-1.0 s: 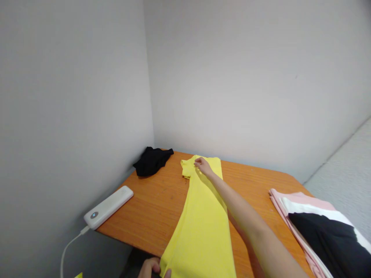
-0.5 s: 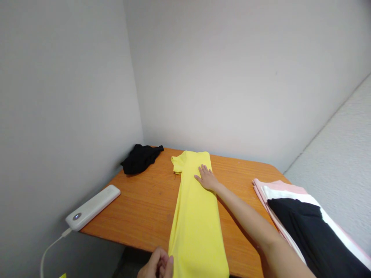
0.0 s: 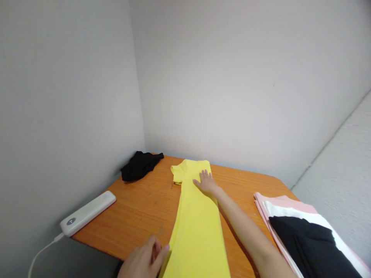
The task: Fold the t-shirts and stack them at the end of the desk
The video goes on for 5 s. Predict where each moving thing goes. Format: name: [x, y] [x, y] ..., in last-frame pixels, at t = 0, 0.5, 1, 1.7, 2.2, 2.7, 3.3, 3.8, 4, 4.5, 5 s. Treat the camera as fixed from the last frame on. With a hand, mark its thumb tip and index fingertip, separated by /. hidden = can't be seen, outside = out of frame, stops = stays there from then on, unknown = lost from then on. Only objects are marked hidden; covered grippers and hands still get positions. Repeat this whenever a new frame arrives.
yellow t-shirt: [198, 212] [196, 203] [194, 202] [192, 201] [192, 201] [192, 202] [194, 199] [192, 200] [192, 200] [193, 201] [195, 199]
left hand: [166, 233]/[161, 244] [172, 170]/[169, 172] unknown
right hand: [193, 180]/[199, 171] [182, 179]/[187, 168] [182, 178]/[187, 168] [181, 178]/[188, 167] [180, 180]/[186, 171] [176, 188]/[183, 179] [175, 202]/[180, 193] [186, 179]/[184, 175] [183, 179]/[182, 175] [189, 181]/[187, 182] [192, 171]/[191, 173]

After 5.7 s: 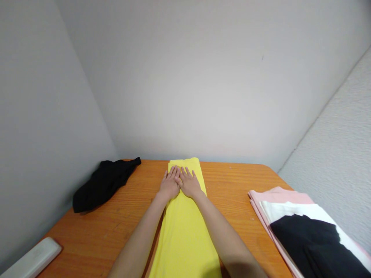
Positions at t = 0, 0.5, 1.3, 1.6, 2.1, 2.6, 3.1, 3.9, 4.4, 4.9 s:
yellow t-shirt: [184, 216] [186, 227] [186, 227] [186, 227] [186, 227] [188, 235] [183, 240] [178, 262] outside outside
left hand: [179, 181]/[179, 170] [180, 181]/[179, 170] [175, 237]/[180, 215] [173, 276]/[181, 240] outside outside outside outside outside outside
right hand: [175, 179]/[178, 170] [177, 187]/[182, 175] outside outside outside [164, 256]/[160, 255] [159, 250]/[159, 248] outside/[172, 276] outside outside

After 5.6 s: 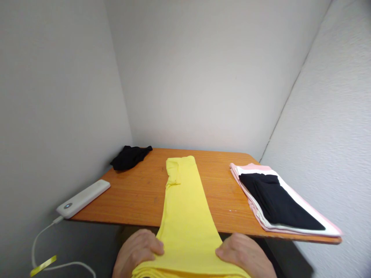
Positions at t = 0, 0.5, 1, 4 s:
yellow t-shirt: [185, 205] [189, 202] [185, 188] [280, 190]
left hand: [147, 273]/[155, 265] [161, 181]/[163, 186] [170, 162]/[168, 163] [256, 162]/[239, 161]
right hand: [230, 272]/[214, 259] [217, 181]/[213, 184] [197, 163]/[197, 166] [314, 195]/[318, 191]

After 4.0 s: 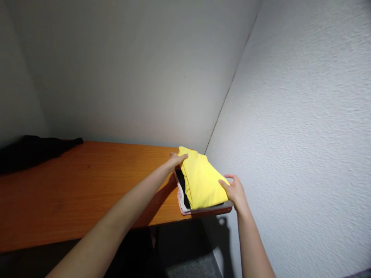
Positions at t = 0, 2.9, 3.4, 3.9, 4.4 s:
black t-shirt with white logo: [32, 152] [29, 154] [107, 187] [112, 186] [112, 188]
left hand: [188, 157]/[177, 156] [41, 161]/[51, 158] [102, 187]/[115, 170] [75, 203]/[86, 184] [51, 174]/[69, 172]

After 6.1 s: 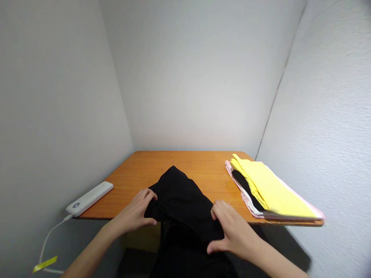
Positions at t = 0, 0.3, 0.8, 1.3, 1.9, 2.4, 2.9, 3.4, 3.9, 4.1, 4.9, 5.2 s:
black t-shirt with white logo: [183, 202] [183, 201] [195, 194] [193, 189] [200, 200] [184, 186] [187, 186] [187, 186] [187, 186] [188, 183] [190, 180] [185, 177]
left hand: [155, 218]/[157, 203] [158, 207]/[160, 208] [153, 166]/[154, 169] [135, 80]/[133, 85] [141, 121]/[137, 121] [169, 141]/[170, 140] [169, 159]/[168, 156] [171, 155]/[170, 152] [168, 153]/[168, 151] [160, 155]/[156, 155] [154, 155]/[153, 152] [154, 154]/[155, 155]
right hand: [208, 248]/[213, 220] [219, 238]/[211, 229] [230, 170]/[230, 171] [263, 60]/[266, 68] [253, 113]/[249, 121] [201, 141]/[201, 137] [195, 159]/[199, 155] [195, 155]/[198, 151] [196, 154]/[198, 150] [190, 154]/[191, 152] [161, 195]/[161, 197] [148, 192]/[148, 196]

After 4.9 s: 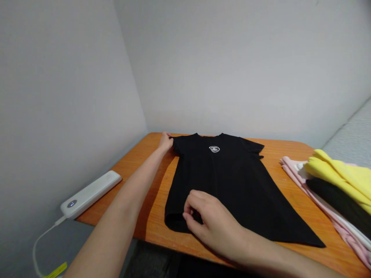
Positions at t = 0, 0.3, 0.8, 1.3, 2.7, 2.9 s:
black t-shirt with white logo: [220, 176] [215, 174] [202, 177] [206, 179] [212, 186] [211, 183]
left hand: [171, 139]/[170, 134] [172, 137]/[173, 139] [169, 143]/[163, 142] [174, 153]/[170, 156] [171, 155]/[168, 160] [174, 154]/[167, 160]
right hand: [189, 213]/[188, 219] [168, 211]/[167, 217] [247, 209]/[245, 208] [308, 217]/[318, 232] [261, 162]/[267, 161] [261, 163]/[270, 163]

